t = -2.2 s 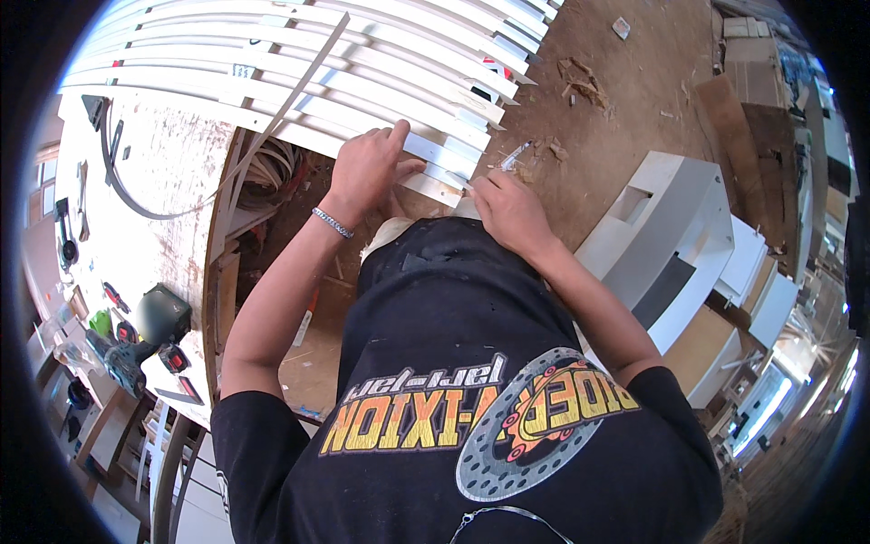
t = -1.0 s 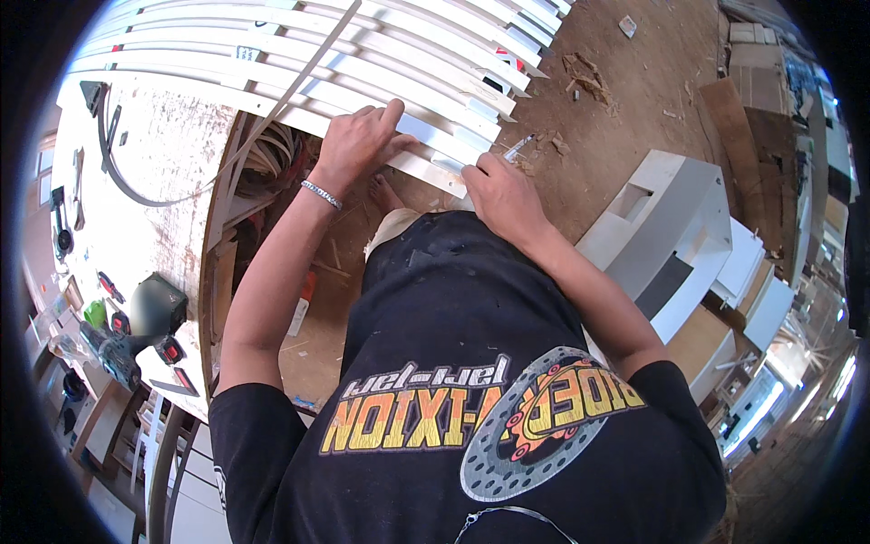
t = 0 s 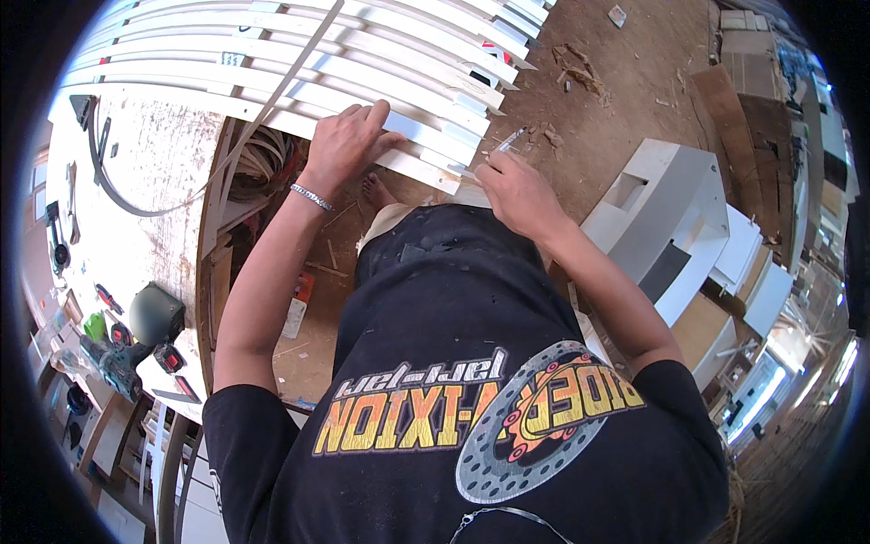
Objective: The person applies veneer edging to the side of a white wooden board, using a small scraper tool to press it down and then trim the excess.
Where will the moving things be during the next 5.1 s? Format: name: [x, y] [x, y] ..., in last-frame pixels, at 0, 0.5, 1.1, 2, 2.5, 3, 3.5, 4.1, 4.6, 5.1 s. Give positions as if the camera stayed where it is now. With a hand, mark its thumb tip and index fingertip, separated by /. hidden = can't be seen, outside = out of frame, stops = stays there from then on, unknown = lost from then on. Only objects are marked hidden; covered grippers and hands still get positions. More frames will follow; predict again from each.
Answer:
right hand: [486, 182]/[484, 178] [505, 192]/[500, 186] [490, 186]/[490, 184] [456, 169]/[454, 164] [456, 166]/[451, 160] [454, 160]/[452, 155] [444, 153]/[445, 149] [459, 156]/[466, 154] stops

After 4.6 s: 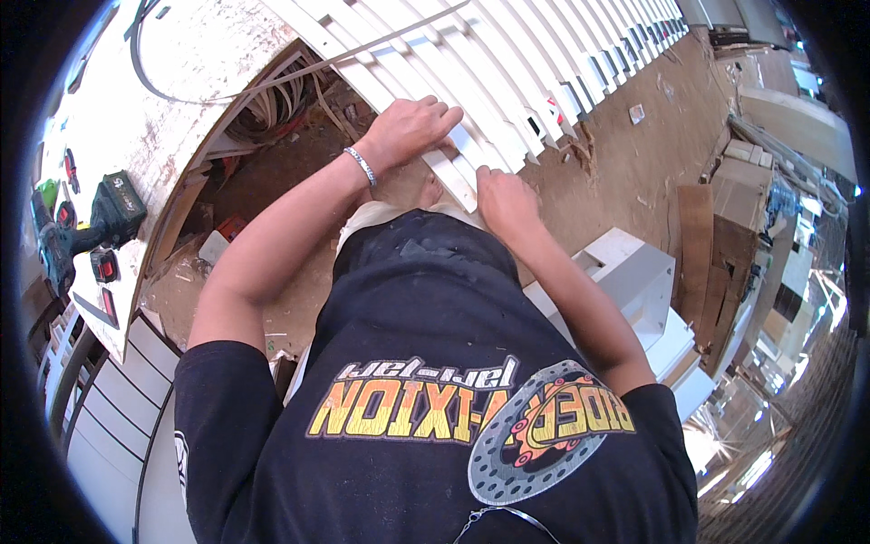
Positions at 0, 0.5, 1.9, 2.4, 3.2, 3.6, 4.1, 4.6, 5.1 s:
left hand: [450, 145]/[441, 119] [450, 144]/[440, 120] [440, 161]/[456, 156] [458, 203]/[450, 151] [464, 192]/[434, 149] [465, 190]/[439, 155] [460, 178]/[429, 157] [450, 166]/[434, 174] [507, 149]/[479, 133]
right hand: [484, 183]/[489, 184] [485, 185]/[489, 187] [466, 179]/[465, 173] [489, 178]/[493, 177] [533, 188]/[534, 185] [526, 195]/[528, 193] [484, 190]/[488, 188] [450, 193]/[449, 190] [520, 210]/[515, 202]

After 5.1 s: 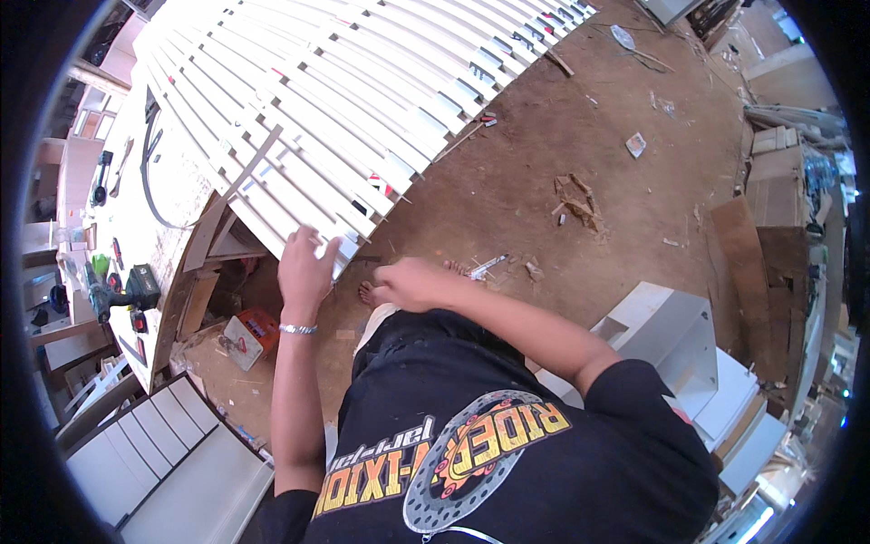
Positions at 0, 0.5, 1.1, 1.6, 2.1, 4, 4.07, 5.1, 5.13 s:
left hand: [340, 239]/[319, 231] [440, 150]/[398, 102] [443, 154]/[419, 96] [449, 152]/[411, 96] [450, 144]/[400, 107] [499, 96]/[460, 54] [498, 96]/[459, 53] [498, 95]/[471, 64] [498, 95]/[472, 65]
right hand: [379, 292]/[388, 285] [474, 215]/[478, 216] [463, 141]/[461, 119] [459, 122]/[435, 99] [445, 126]/[428, 114] [522, 76]/[480, 43] [518, 75]/[479, 44] [528, 55]/[505, 30] [534, 48]/[511, 24]

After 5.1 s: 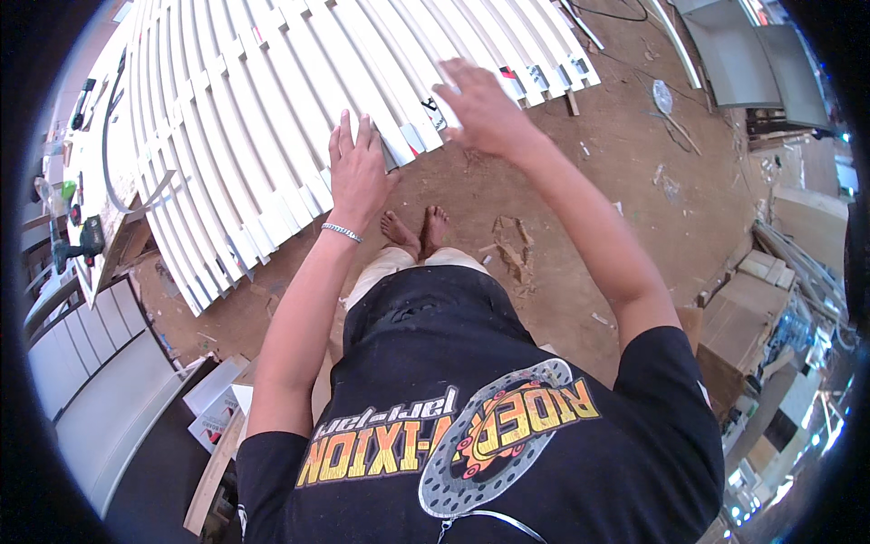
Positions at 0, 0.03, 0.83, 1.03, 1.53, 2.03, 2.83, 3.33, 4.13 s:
left hand: [393, 171]/[373, 126] [393, 171]/[373, 127] [443, 146]/[427, 95] [439, 151]/[426, 107] [438, 151]/[422, 103] [485, 119]/[466, 70] [488, 129]/[472, 86] [491, 102]/[462, 83] [477, 106]/[463, 119]
right hand: [455, 128]/[439, 85] [469, 119]/[453, 77] [480, 122]/[459, 87] [470, 129]/[452, 94] [469, 134]/[450, 93] [520, 111]/[498, 67] [511, 107]/[501, 80] [528, 97]/[528, 79] [547, 129]/[551, 123]

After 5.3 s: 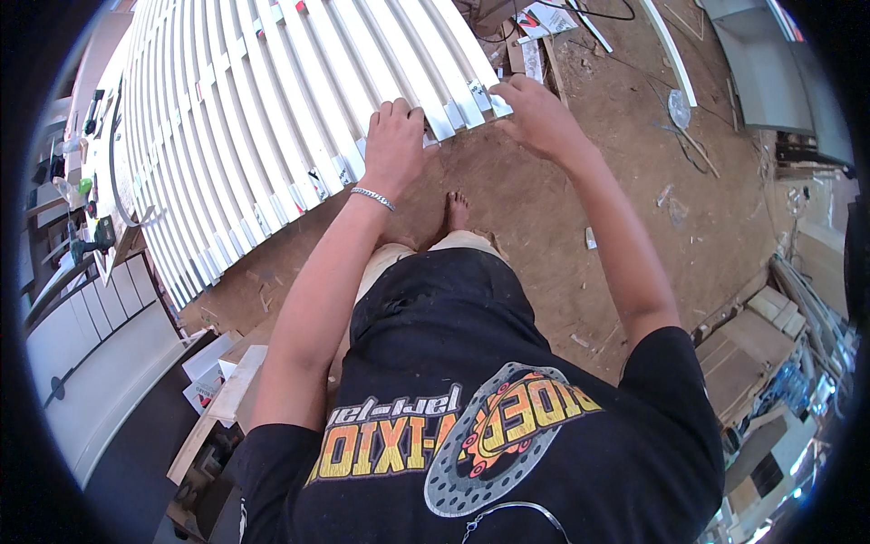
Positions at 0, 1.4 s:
right hand: [499, 120]/[493, 88] [499, 111]/[488, 65]

